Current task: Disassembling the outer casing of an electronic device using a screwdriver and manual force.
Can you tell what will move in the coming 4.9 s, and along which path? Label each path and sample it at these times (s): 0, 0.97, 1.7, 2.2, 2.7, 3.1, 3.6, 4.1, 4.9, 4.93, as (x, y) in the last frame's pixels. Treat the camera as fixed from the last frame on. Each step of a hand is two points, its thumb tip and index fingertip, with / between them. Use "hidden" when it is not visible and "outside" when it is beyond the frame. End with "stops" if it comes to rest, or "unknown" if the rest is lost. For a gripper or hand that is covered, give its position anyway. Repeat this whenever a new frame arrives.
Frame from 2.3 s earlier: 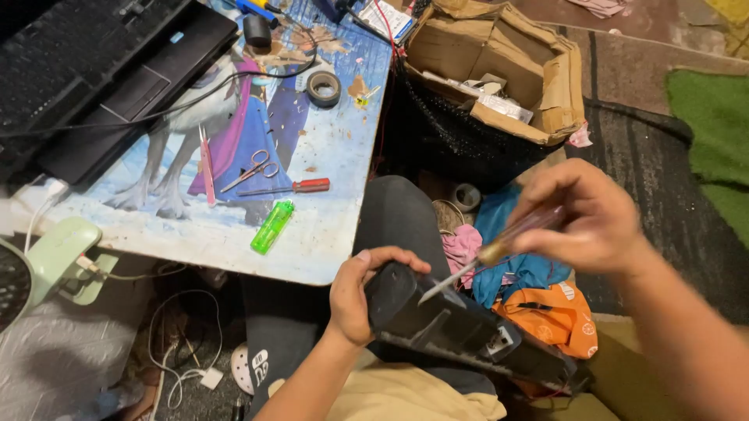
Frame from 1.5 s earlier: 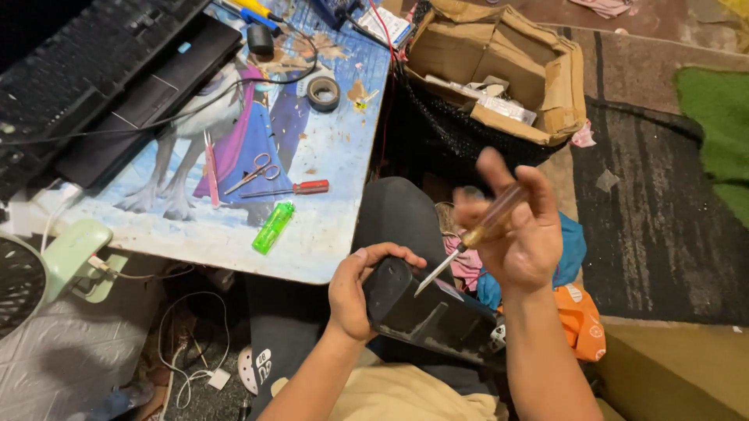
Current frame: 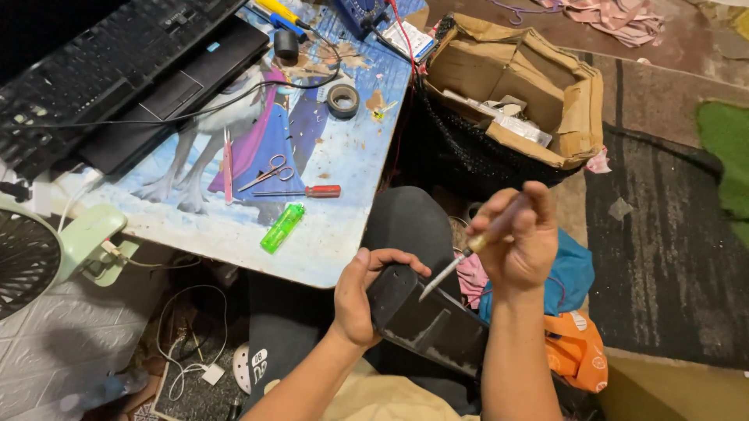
long black soundbar speaker: (454, 333) (451, 332) (450, 331) (455, 333) (460, 338) (483, 340) (503, 338) (527, 349) (484, 307) (483, 305)
large screwdriver with translucent amber handle: (477, 243) (478, 239) (476, 238) (477, 238) (476, 241) (509, 270) (543, 309) (580, 351) (508, 278) (508, 275)
left hand: (364, 249)/(412, 264) (367, 249)/(414, 263) (364, 247)/(413, 261) (365, 247)/(414, 261) (367, 250)/(413, 266) (405, 251)/(436, 271) (470, 250)/(485, 272) (512, 262)/(524, 282) (474, 208)/(489, 228) (474, 209)/(488, 228)
right hand: (526, 215)/(528, 188) (513, 198)/(510, 183) (519, 215)/(525, 183) (518, 207)/(515, 171) (508, 206)/(497, 193) (518, 275)/(508, 245) (589, 328)/(562, 303) (611, 388)/(593, 371) (523, 303)/(521, 281) (531, 306)/(530, 287)

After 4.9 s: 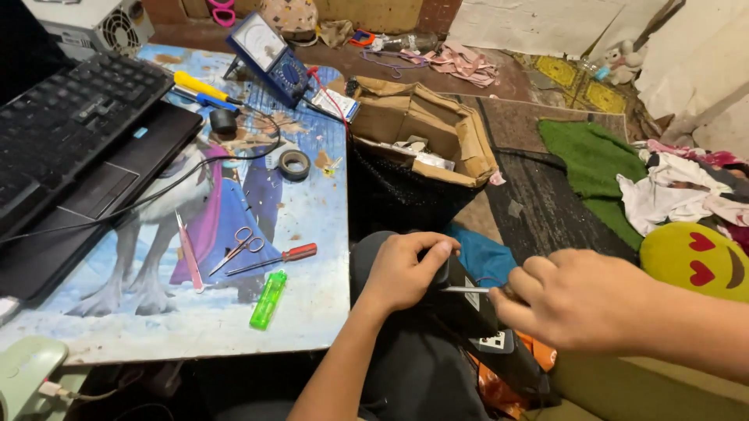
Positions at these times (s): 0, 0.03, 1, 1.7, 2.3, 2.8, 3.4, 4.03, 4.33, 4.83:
long black soundbar speaker: (480, 322) (478, 320) (494, 315) (483, 325) (487, 316) (491, 315) (479, 315) (478, 320) (477, 320) (469, 319)
large screwdriver with translucent amber handle: (491, 291) (490, 289) (487, 289) (504, 298) (500, 297) (503, 297) (503, 296) (507, 302) (509, 297) (512, 300)
left hand: (448, 242)/(460, 254) (448, 242)/(459, 254) (482, 300)/(480, 281) (480, 302)/(476, 296) (480, 299)/(473, 291) (484, 308)/(474, 291) (480, 296)/(467, 297) stops
right hand: (509, 308)/(503, 291) (516, 309)/(510, 294) (507, 295)/(489, 296) (510, 299)/(492, 308) (503, 301)/(487, 310) (528, 325)/(493, 298) (528, 324)/(497, 300) (549, 323)/(499, 299) (514, 290)/(494, 300) (520, 298)/(503, 299)

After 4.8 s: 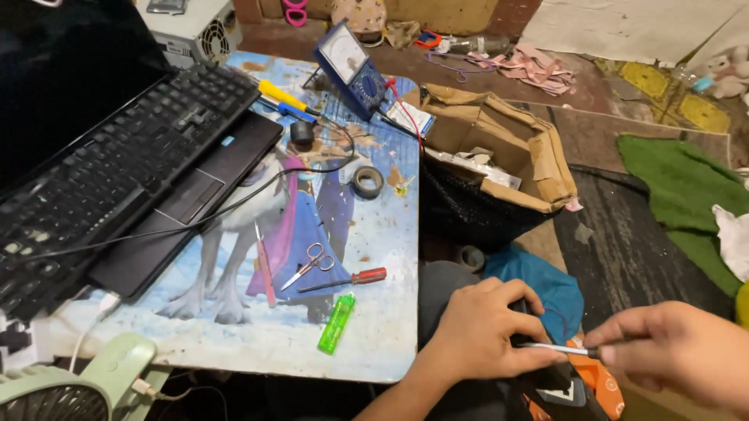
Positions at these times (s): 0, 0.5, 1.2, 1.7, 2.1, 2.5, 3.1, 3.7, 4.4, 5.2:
long black soundbar speaker: (550, 377) (552, 375) (548, 382) (552, 382) (559, 376) (577, 371) (588, 374) (600, 367) (574, 357) (550, 340)
large screwdriver with translucent amber handle: (592, 352) (583, 350) (592, 348) (609, 353) (611, 339) (608, 342) (661, 349) (655, 337) hidden hidden
left hand: (561, 352)/(544, 345) (563, 362)/(546, 349) (555, 355)/(541, 345) (555, 347)/(546, 345) (552, 341)/(547, 336) (547, 356)/(544, 282) (544, 355)/(537, 284) (569, 320)/(540, 261) (504, 258)/(554, 268) (446, 245)/(470, 245)
right hand: (603, 353)/(580, 348) (624, 394)/(582, 350) (604, 352)/(584, 345) (622, 369)/(597, 337) (640, 350)/(607, 326) (644, 358)/(644, 333) (724, 358)/(722, 336) (651, 334)/(632, 341) (578, 381)/(529, 315) (672, 296)/(671, 248)

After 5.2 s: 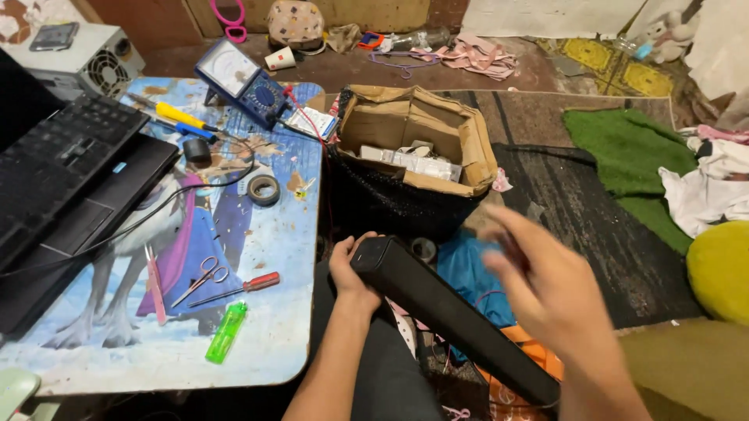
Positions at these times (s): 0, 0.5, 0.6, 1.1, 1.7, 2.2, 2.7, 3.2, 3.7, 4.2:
long black soundbar speaker: (456, 318) (429, 291) (437, 305) (437, 349) (408, 391) (432, 341) (412, 337) (423, 341) (413, 335) (386, 334)
large screwdriver with translucent amber handle: hidden (413, 190) (447, 177) (461, 327) (420, 352) (491, 331) (426, 293) (426, 293) (432, 282) (423, 301)
left hand: (353, 239)/(376, 236) (365, 237)/(385, 237) (361, 237)/(384, 236) (368, 254)/(401, 280) (314, 370)/(351, 326) (355, 294)/(359, 276) (346, 294)/(352, 277) (347, 291)/(355, 280) (346, 296)/(359, 284) (362, 314)/(351, 293)
right hand: (500, 259)/(497, 214) (389, 187)/(402, 177) (417, 176)/(423, 165) (442, 371)/(429, 324) (407, 418)/(392, 354) (507, 312)/(521, 273) (477, 278)/(479, 267) (455, 303)/(433, 284) (421, 276)/(430, 292) (420, 305)/(423, 306)

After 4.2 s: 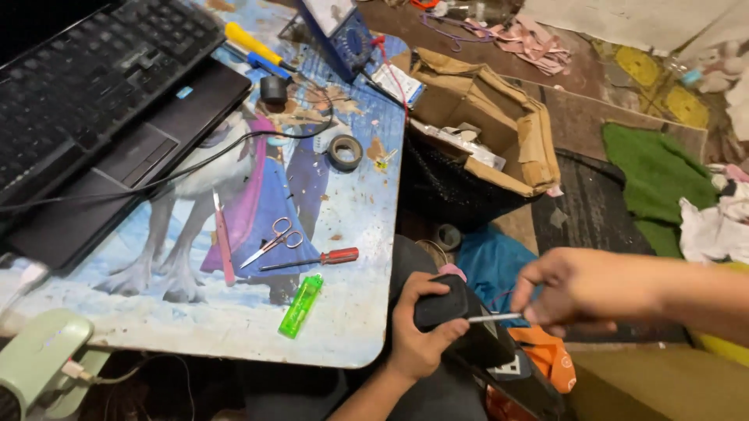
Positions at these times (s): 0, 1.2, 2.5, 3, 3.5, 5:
large screwdriver with translucent amber handle: (524, 315) (528, 321) (527, 321) (524, 323) (522, 343) (536, 327)
left hand: (463, 318)/(446, 291) (472, 329)/(449, 295) (469, 327)/(450, 288) (470, 330)/(452, 289) (476, 341)/(459, 293) (473, 333)/(458, 291)
right hand: (525, 320)/(519, 319) (526, 313)/(521, 331) (531, 320)/(535, 323) (529, 323)/(519, 333) (544, 357)/(519, 347) (541, 317)/(526, 319)

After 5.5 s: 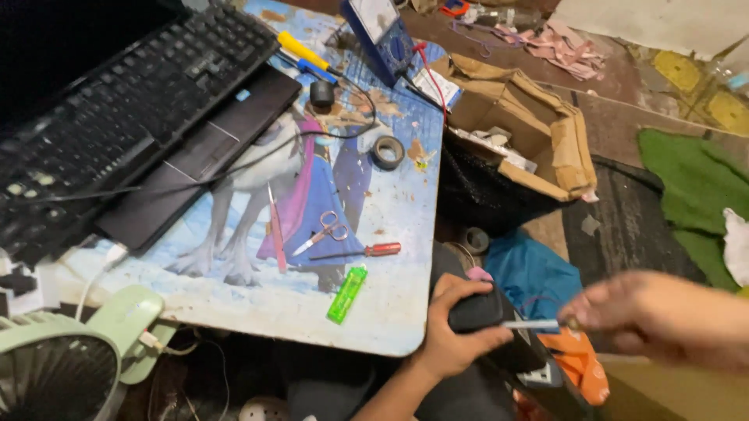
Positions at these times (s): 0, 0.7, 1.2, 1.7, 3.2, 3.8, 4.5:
long black soundbar speaker: (515, 351) (529, 352) (531, 342) (537, 347) (552, 320) (539, 315) (559, 323)
large screwdriver with translucent amber handle: (569, 323) (575, 320) (570, 292) (569, 291) (555, 281) (544, 285) hidden
left hand: (507, 330)/(490, 288) (495, 332)/(483, 282) (495, 316)/(476, 269) (496, 315)/(471, 268) (489, 282)/(483, 252) (489, 271)/(472, 247) (506, 291)/(486, 233)
right hand: (573, 322)/(563, 339) (626, 332)/(623, 315) (627, 289)/(645, 244) (611, 291)/(634, 249) (552, 300)/(509, 267) (524, 300)/(511, 253) (553, 297)/(506, 280)

